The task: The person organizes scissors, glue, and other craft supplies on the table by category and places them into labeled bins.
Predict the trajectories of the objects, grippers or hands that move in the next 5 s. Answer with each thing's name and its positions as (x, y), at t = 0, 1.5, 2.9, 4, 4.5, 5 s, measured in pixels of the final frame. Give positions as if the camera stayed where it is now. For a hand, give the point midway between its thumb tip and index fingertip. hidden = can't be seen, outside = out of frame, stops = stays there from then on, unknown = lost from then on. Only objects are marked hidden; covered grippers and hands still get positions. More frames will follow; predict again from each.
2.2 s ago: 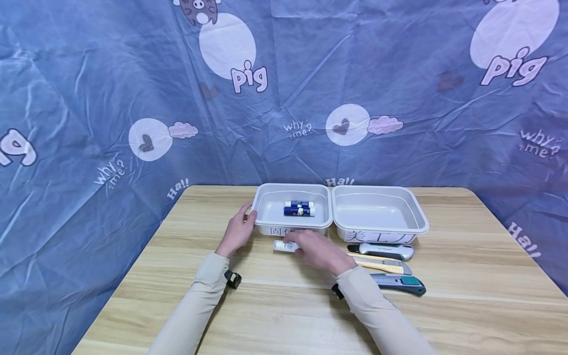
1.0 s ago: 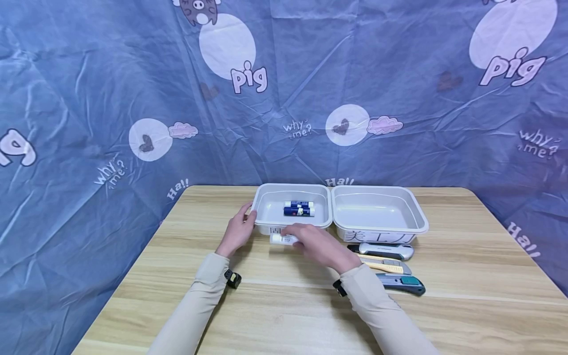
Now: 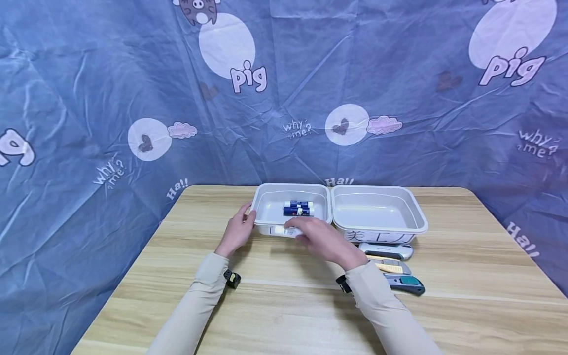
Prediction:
white glue stick: (287, 231) (300, 216) (301, 214) (301, 220) stops
right hand: (296, 235) (309, 221) (311, 218) (313, 219) (313, 218) (343, 232)

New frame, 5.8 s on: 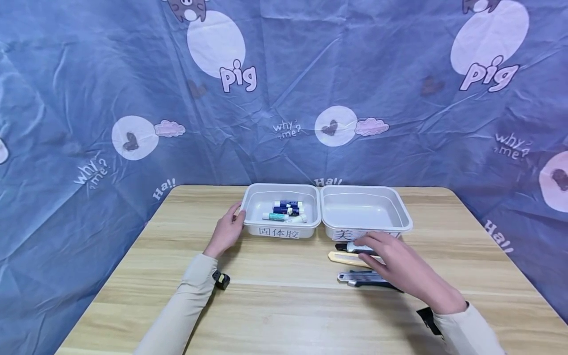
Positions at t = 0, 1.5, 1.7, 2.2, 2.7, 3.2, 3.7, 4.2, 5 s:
gray and teal utility knife: (372, 280) (372, 280) (372, 280) (371, 281) (370, 282) (368, 275) (370, 261) (367, 240) (371, 220)
right hand: (365, 253) (385, 287) (384, 285) (384, 285) (383, 286) (382, 280) (382, 266) (379, 245) (382, 224)

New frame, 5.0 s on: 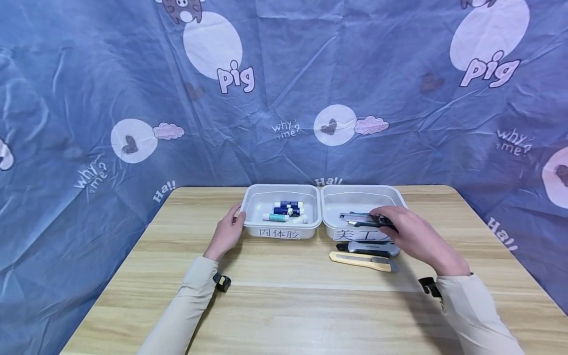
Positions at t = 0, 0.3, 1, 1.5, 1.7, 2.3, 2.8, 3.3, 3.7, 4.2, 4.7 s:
right hand: (383, 223) (384, 221) (386, 219) (387, 219) (387, 218) (389, 219) (389, 221) (388, 221) (389, 229) (390, 245) (382, 258)

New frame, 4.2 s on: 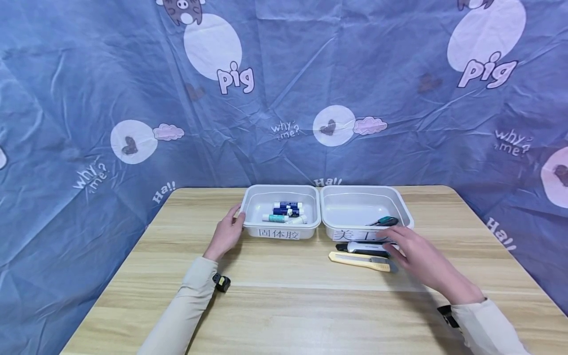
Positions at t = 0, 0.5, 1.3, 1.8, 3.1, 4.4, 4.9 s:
yellow utility knife: (362, 260) (362, 260) (362, 260) (362, 260) (356, 251) (361, 220) (363, 217)
right hand: (389, 244) (381, 258) (381, 267) (380, 269) (375, 258) (380, 227) (382, 224)

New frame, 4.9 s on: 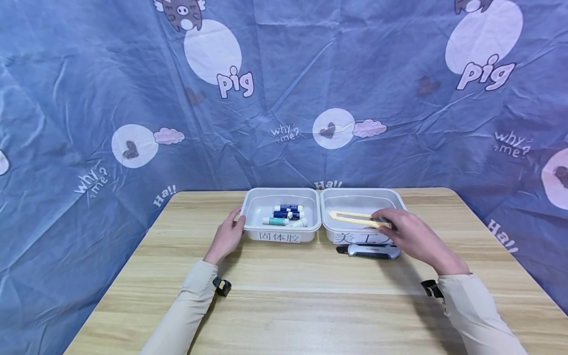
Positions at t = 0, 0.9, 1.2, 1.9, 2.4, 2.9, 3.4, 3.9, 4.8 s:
right hand: (383, 226) (385, 226) (389, 226) (388, 232) (386, 248) (384, 257) stops

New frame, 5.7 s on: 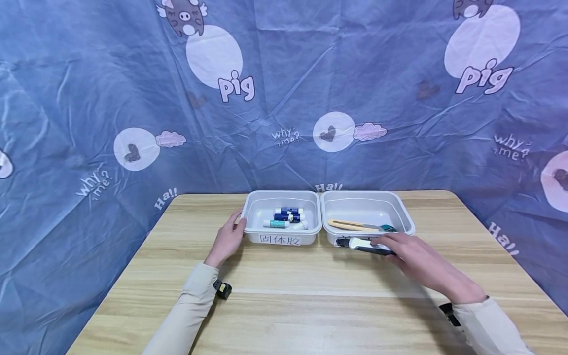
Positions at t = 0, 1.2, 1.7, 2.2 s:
black and silver utility knife: (369, 246) (374, 236) (377, 232) (376, 229)
right hand: (387, 253) (396, 242) (398, 238) (400, 235)

